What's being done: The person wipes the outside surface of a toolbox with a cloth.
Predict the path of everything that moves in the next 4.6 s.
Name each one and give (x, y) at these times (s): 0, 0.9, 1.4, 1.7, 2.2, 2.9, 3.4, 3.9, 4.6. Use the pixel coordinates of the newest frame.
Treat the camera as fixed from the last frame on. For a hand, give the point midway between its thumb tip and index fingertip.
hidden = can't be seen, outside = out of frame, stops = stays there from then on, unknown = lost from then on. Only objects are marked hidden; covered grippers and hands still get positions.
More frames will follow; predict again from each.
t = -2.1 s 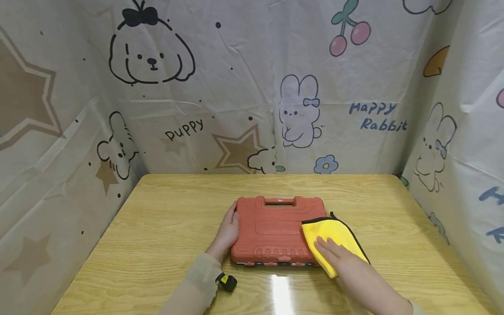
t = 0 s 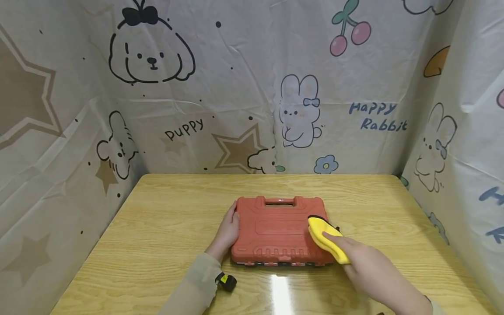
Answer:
yellow cloth with black trim: (328, 238) (333, 205) (311, 177) (300, 165) (277, 170) (250, 189) (246, 192) stops
right hand: (322, 244) (326, 183) (308, 157) (297, 147) (271, 156) (245, 184) (240, 193) stops

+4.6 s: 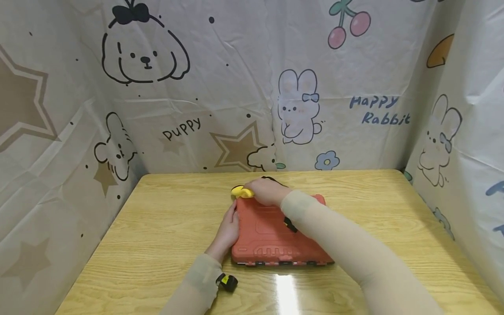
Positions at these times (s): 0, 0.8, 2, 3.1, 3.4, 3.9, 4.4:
yellow cloth with black trim: (247, 191) (254, 189) (274, 190) (302, 189) (310, 189) (320, 192) (328, 198)
right hand: (243, 193) (254, 194) (274, 192) (296, 189) (304, 189) (310, 190) (316, 196)

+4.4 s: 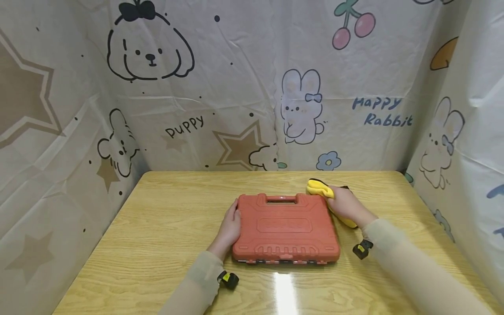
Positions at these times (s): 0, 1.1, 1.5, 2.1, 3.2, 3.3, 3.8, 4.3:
yellow cloth with black trim: (329, 198) (343, 224) (348, 235) (353, 249) (360, 268) (361, 269) (358, 279) (348, 283)
right hand: (317, 195) (326, 216) (329, 227) (332, 240) (336, 255) (336, 256) (334, 263) (326, 269)

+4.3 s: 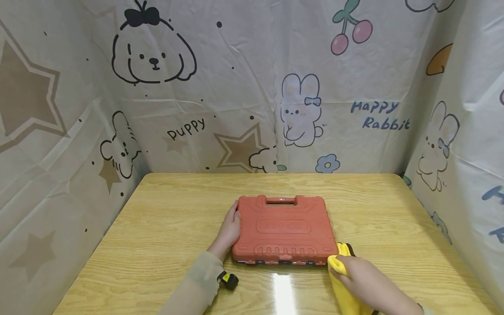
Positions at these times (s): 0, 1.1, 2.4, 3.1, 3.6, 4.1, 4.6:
yellow cloth with black trim: (346, 283) (324, 287) (296, 286) (284, 287) (272, 287) (262, 288) (258, 289)
right hand: (325, 270) (308, 272) (281, 272) (267, 270) (256, 269) (246, 268) (242, 268)

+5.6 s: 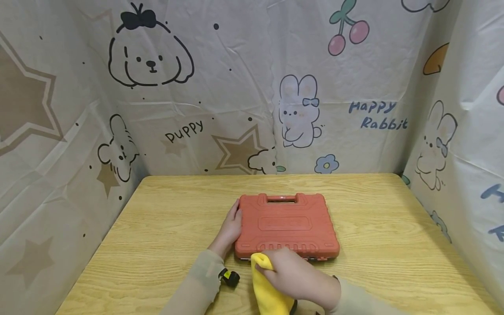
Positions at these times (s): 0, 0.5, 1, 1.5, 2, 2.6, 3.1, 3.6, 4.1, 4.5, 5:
yellow cloth with black trim: (270, 287) (276, 266) (279, 249) (283, 235) (288, 222) (289, 222) (286, 224) (287, 225) (285, 228) stops
left hand: (235, 201) (235, 201) (235, 201) (237, 200) (236, 201) (236, 199) (256, 187) (268, 197) (267, 199) stops
right hand: (251, 265) (262, 240) (271, 224) (279, 204) (288, 194) (288, 194) (285, 195) (285, 197) (285, 199) (285, 199) (290, 198)

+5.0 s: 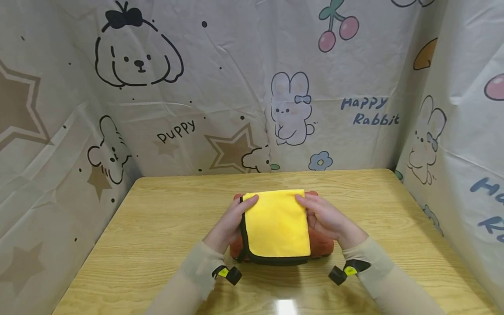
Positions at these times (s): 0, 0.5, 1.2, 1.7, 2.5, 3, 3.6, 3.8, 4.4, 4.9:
yellow cloth with black trim: (275, 226) (250, 215) (231, 211) (219, 207) (201, 191) (221, 186) (218, 197) (218, 199) (215, 208) (214, 215)
left hand: (257, 198) (228, 188) (208, 187) (196, 186) (188, 177) (220, 185) (228, 191) (228, 193) (227, 202) (228, 210)
right hand: (283, 197) (308, 188) (308, 194) stops

